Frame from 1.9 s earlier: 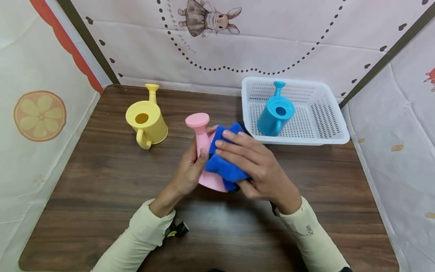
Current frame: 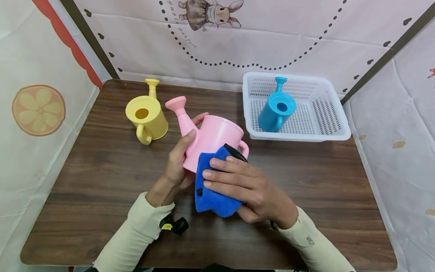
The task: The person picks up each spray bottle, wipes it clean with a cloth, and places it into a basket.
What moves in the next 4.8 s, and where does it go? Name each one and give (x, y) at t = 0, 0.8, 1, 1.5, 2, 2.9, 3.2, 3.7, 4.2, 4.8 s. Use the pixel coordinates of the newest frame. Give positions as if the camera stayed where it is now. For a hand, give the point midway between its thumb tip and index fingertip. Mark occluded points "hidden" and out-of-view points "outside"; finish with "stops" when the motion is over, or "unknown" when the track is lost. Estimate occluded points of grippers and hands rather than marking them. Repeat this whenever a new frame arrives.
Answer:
pink watering can: (212, 142) (203, 142) (207, 149) (223, 156) (222, 154) (224, 158) (216, 167) (214, 156) (213, 165) (203, 149)
blue cleaning cloth: (218, 182) (232, 162) (247, 151) (259, 141) (260, 139) (259, 146) (234, 154) (242, 163) (241, 158) (236, 163)
left hand: (195, 122) (180, 120) (184, 126) (201, 135) (209, 137) (218, 155) (216, 160) (209, 155) (213, 162) (202, 149)
right hand: (210, 187) (226, 164) (237, 144) (248, 131) (245, 131) (247, 135) (222, 155) (230, 159) (228, 144) (224, 158)

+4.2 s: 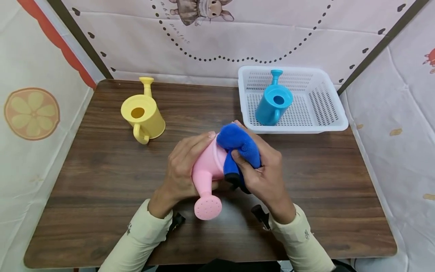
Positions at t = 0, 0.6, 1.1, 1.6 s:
pink watering can: (211, 161) (200, 146) (201, 140) (206, 138)
blue cleaning cloth: (239, 153) (233, 158) (225, 154) (252, 150)
left hand: (210, 158) (199, 145) (203, 142) (200, 139)
right hand: (224, 139) (222, 154) (216, 150) (245, 142)

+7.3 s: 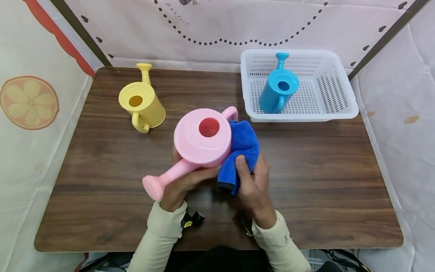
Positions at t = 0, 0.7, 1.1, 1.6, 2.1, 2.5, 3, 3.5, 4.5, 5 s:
pink watering can: hidden (207, 139) (217, 155) (203, 132) (225, 148) (210, 153) (219, 167) hidden hidden hidden
blue cleaning cloth: (240, 153) (253, 145) (252, 145) (237, 159) (258, 145) (234, 149) (243, 146) (259, 136) (229, 162) (258, 160)
right hand: (230, 151) (249, 136) (246, 133) (231, 149) (246, 136) (219, 147) (228, 133) (251, 129) (224, 158) (255, 153)

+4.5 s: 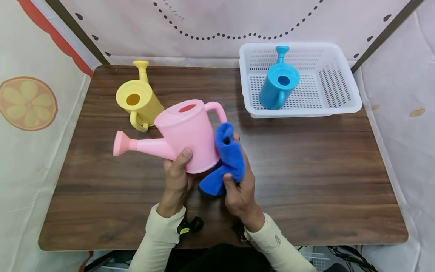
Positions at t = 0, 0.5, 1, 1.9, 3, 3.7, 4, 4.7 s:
pink watering can: hidden hidden (202, 149) (186, 157) (200, 145) (197, 137) (204, 152) (197, 150)
blue cleaning cloth: (226, 161) (256, 158) (242, 173) (223, 165) (231, 145) (218, 154) (235, 151) (227, 159)
right hand: (222, 156) (253, 151) (238, 176) (212, 161) (223, 134) (211, 153) (223, 140) (219, 162)

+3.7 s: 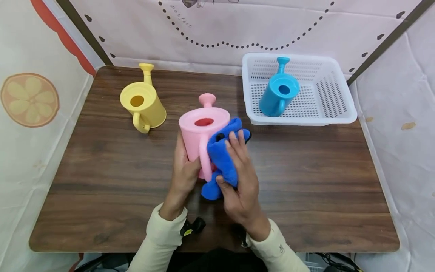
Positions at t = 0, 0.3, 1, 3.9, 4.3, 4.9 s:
pink watering can: (202, 140) (208, 155) (202, 152) (204, 158) (190, 147) (220, 180)
blue cleaning cloth: (223, 156) (239, 154) (231, 162) (232, 151) (223, 161) (246, 141)
left hand: (197, 133) (203, 156) (200, 155) (194, 151) (182, 151) (212, 180)
right hand: (216, 155) (228, 143) (223, 164) (223, 151) (216, 162) (246, 133)

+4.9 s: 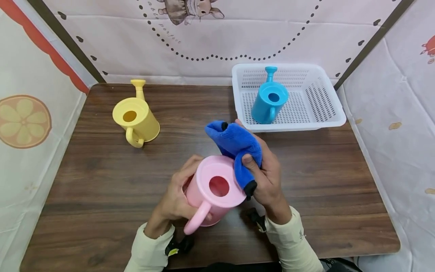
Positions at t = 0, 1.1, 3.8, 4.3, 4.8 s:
pink watering can: (213, 189) (196, 193) hidden hidden (205, 167)
blue cleaning cloth: (237, 149) (253, 143) (241, 149) (248, 159) (242, 160)
left hand: (206, 189) (173, 201) unknown
right hand: (237, 140) (252, 138) (230, 159) (241, 173) unknown

